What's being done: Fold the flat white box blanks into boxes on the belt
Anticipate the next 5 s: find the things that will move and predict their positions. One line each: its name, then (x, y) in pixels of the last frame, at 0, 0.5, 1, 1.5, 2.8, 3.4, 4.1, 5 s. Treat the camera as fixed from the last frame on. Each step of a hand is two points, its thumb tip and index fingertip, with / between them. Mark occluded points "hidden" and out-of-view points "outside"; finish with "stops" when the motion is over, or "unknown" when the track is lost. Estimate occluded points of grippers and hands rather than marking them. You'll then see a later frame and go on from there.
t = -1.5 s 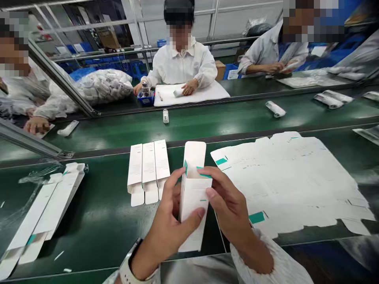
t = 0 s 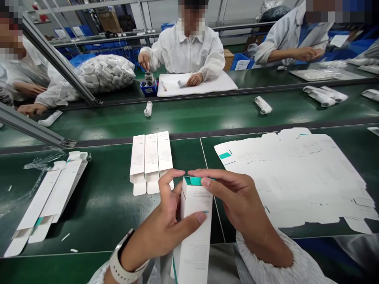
white carton with teal flaps: (194, 230) (191, 224) (176, 196) (181, 175) (170, 156) stops
white carton with teal flaps: hidden hidden hidden hidden (256, 192) (214, 190) (222, 182) (207, 215)
left hand: (202, 212)/(188, 177) (196, 196)/(183, 181) (168, 167)/(167, 160) (148, 162)/(145, 146) (210, 193)/(204, 161) (215, 243)/(210, 182) (207, 198)/(199, 216) (209, 219)/(206, 194)
right hand: (198, 177)/(194, 173) (196, 188)/(188, 175) (167, 208)/(181, 168) (178, 189)/(191, 160) (264, 159)/(267, 169) (222, 248)/(191, 168) (205, 179)/(203, 168) (209, 176)/(210, 168)

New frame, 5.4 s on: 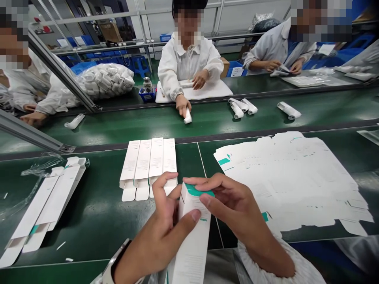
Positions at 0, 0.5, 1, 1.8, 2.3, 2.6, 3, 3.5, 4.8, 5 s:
white carton with teal flaps: (192, 233) (197, 235) (191, 223) (177, 158) stops
white carton with teal flaps: hidden hidden hidden (244, 176) (264, 183) (214, 183) (205, 190) (197, 201) (194, 234) (194, 232)
left hand: (197, 207)/(185, 181) (202, 211)/(191, 182) (195, 202)/(190, 189) (185, 186)/(193, 175) (209, 200)/(202, 173) (212, 222)/(200, 177) (199, 235)/(197, 183) (202, 208)/(183, 173) (188, 204)/(178, 178) (190, 205)/(180, 178)
right hand: (196, 196)/(197, 193) (204, 184)/(198, 176) (200, 193)/(190, 182) (220, 168)/(232, 159) (254, 163)/(260, 158) (200, 186)/(197, 171) (186, 235)/(180, 182) (209, 173)/(217, 158) (194, 197)/(198, 190) (202, 182)/(197, 173)

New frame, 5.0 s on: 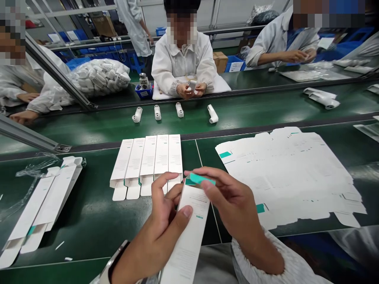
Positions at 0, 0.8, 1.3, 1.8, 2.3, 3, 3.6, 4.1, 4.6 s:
white carton with teal flaps: (162, 158) (162, 158) (163, 159) (170, 157) stops
white carton with teal flaps: (188, 233) (156, 201) (183, 155) (195, 153) stops
white carton with teal flaps: hidden hidden hidden (256, 172) (248, 166) (211, 194) (196, 222) (177, 244) (180, 243)
white carton with teal flaps: (121, 164) (121, 164) (124, 160) (130, 163) stops
white carton with teal flaps: (135, 163) (135, 163) (137, 162) (146, 162) stops
white carton with teal flaps: (149, 159) (149, 159) (151, 160) (159, 160) stops
left hand: (187, 203)/(178, 176) (180, 188)/(176, 173) (134, 166)/(124, 161) (134, 169)/(121, 161) (214, 219)/(188, 167) (202, 211)/(189, 231) (204, 216)/(190, 181) (186, 228)/(166, 196) (195, 233)/(171, 190)
right hand: (199, 180)/(194, 171) (181, 207)/(186, 162) (191, 151)/(195, 144) (229, 162)/(249, 148) (240, 169)/(241, 171) (194, 188)/(195, 180) (207, 189)/(195, 186) (192, 193)/(180, 192) (189, 187)/(184, 181)

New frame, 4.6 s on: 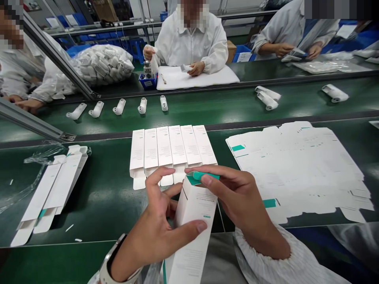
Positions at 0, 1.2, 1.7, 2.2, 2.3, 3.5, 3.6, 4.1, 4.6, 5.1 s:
white carton with teal flaps: (191, 229) (129, 137) (134, 148) stops
white carton with teal flaps: hidden hidden (273, 172) (211, 176) (208, 178) (197, 193) (198, 195) (197, 204) (186, 219) (189, 225)
left hand: (203, 221)/(178, 179) (139, 155)/(123, 146) (131, 154)/(106, 145) (222, 212)/(201, 164) (215, 216)/(192, 165) (201, 202)/(182, 166) (204, 204)/(177, 162) (199, 213)/(187, 180) (189, 200)/(167, 172) (191, 199)/(168, 163)
right hand: (200, 176)/(194, 169) (228, 152)/(230, 145) (258, 158)/(277, 150) unknown

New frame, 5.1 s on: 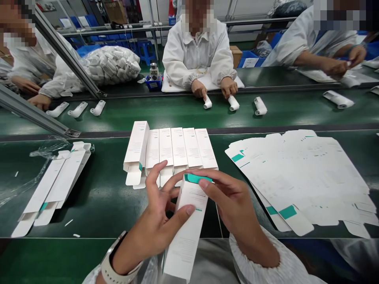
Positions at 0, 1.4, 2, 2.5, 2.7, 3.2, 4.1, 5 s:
white carton with teal flaps: (186, 227) (170, 154) (151, 151) stops
white carton with teal flaps: hidden hidden (273, 178) (319, 184) (281, 202) (204, 196) (198, 207) (188, 229)
left hand: (190, 202)/(169, 164) (131, 156)/(121, 145) (131, 163)/(125, 151) (117, 185)/(112, 170) (203, 222)/(188, 176) (214, 255)/(190, 182) (207, 211)/(188, 176) (207, 214)/(178, 171)
right hand: (197, 178)/(192, 172) (165, 155)/(174, 143) (241, 166)/(261, 152) (328, 157)/(332, 155) (276, 172)/(276, 171) (191, 264)/(187, 183) (208, 191)/(203, 179) (198, 187)/(197, 178)

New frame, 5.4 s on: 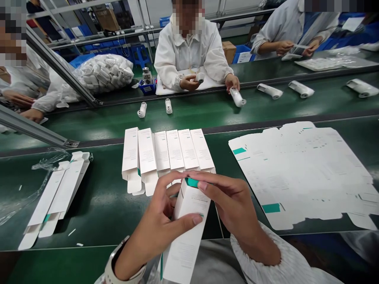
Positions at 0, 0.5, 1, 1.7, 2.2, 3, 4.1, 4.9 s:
white carton with teal flaps: (186, 231) (188, 218) (179, 147) (161, 154) stops
white carton with teal flaps: hidden hidden hidden (273, 175) (254, 183) (202, 202) (192, 221) (179, 235)
left hand: (202, 214)/(182, 177) (194, 204)/(177, 186) (116, 160)/(106, 152) (139, 186)/(123, 171) (182, 196)/(182, 178) (195, 217)/(184, 239) (196, 222)/(194, 200) (191, 207)/(162, 176)
right hand: (197, 182)/(192, 176) (191, 201)/(185, 177) (178, 153)/(183, 144) (242, 162)/(267, 152) unknown

